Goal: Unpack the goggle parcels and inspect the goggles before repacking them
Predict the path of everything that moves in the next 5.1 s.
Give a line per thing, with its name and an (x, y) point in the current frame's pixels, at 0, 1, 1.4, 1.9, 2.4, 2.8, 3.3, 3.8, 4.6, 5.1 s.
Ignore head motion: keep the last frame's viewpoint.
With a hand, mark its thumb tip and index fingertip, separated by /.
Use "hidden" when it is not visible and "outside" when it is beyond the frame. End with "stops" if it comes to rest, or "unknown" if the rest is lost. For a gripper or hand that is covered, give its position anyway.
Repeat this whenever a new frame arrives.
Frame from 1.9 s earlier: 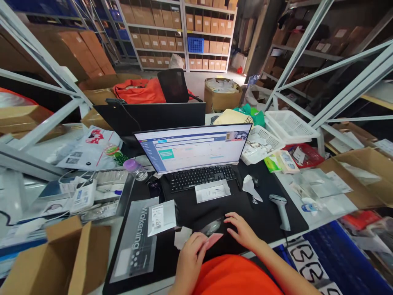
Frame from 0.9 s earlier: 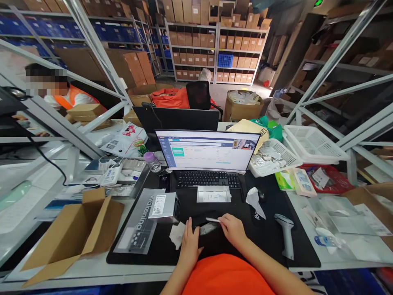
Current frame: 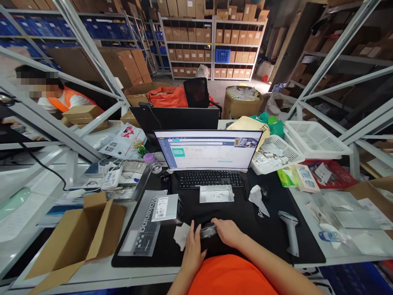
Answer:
black zippered goggle case: (208, 229) (222, 233) (217, 233) (215, 235) (212, 213) (227, 225) (232, 241) (243, 224) (231, 223) (220, 224)
inner box tray: (216, 193) (216, 193) (216, 193) (216, 193) (216, 193) (216, 193) (216, 193) (216, 193) (224, 223) (220, 224)
left hand: (200, 249)/(201, 225) (206, 241)/(207, 224) (206, 243)/(207, 224) (207, 245)/(217, 222) (211, 236)/(189, 210) (225, 253)/(223, 215) (219, 259)/(229, 223) (221, 217)/(216, 199) (209, 236)/(211, 238) (206, 238)/(209, 226)
right hand: (218, 229)/(212, 223) (243, 232)/(234, 221) (229, 233)/(231, 232) (217, 240)/(219, 243) (221, 227)/(224, 243) (239, 237)/(240, 255) (246, 210)/(250, 222) (260, 227)/(261, 207) (241, 218)/(246, 209) (236, 224)/(237, 228)

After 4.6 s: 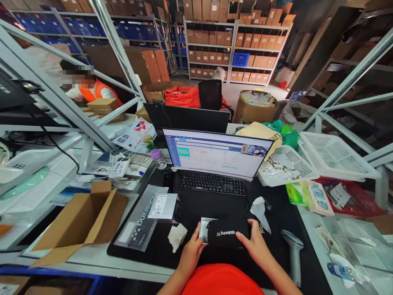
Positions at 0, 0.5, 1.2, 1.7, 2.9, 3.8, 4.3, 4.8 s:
black zippered goggle case: (228, 234) (217, 232) (212, 232) (239, 226) (240, 229) hidden hidden hidden
inner box tray: (221, 232) (216, 233) (211, 234) (230, 227) (243, 232) hidden hidden hidden
white box with goggle picture: (164, 206) (164, 206) (163, 208) (181, 215) (196, 216) (219, 224) (208, 219) (199, 215)
left hand: (203, 243)/(205, 245) (200, 244)/(204, 232) (172, 214)/(152, 208) (162, 219)/(168, 224) (183, 216)/(187, 215) unknown
right hand: (239, 231)/(245, 221) (233, 235)/(234, 239) (225, 248)/(223, 241) (241, 249)/(252, 248) (267, 242)/(263, 222) (246, 227)/(241, 209) (249, 220)/(246, 211) (279, 240)/(280, 242)

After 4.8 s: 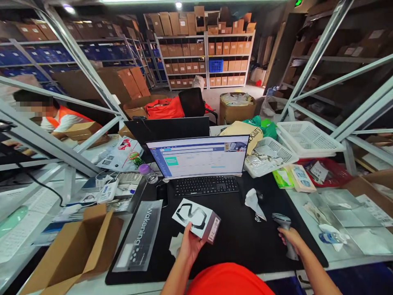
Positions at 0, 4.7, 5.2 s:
white box with goggle picture: (196, 220) hidden (210, 225)
gray barcode scanner: (285, 230) (288, 222) (288, 222)
right hand: (272, 225)/(273, 226) (256, 194)/(256, 187) (257, 194)/(257, 188)

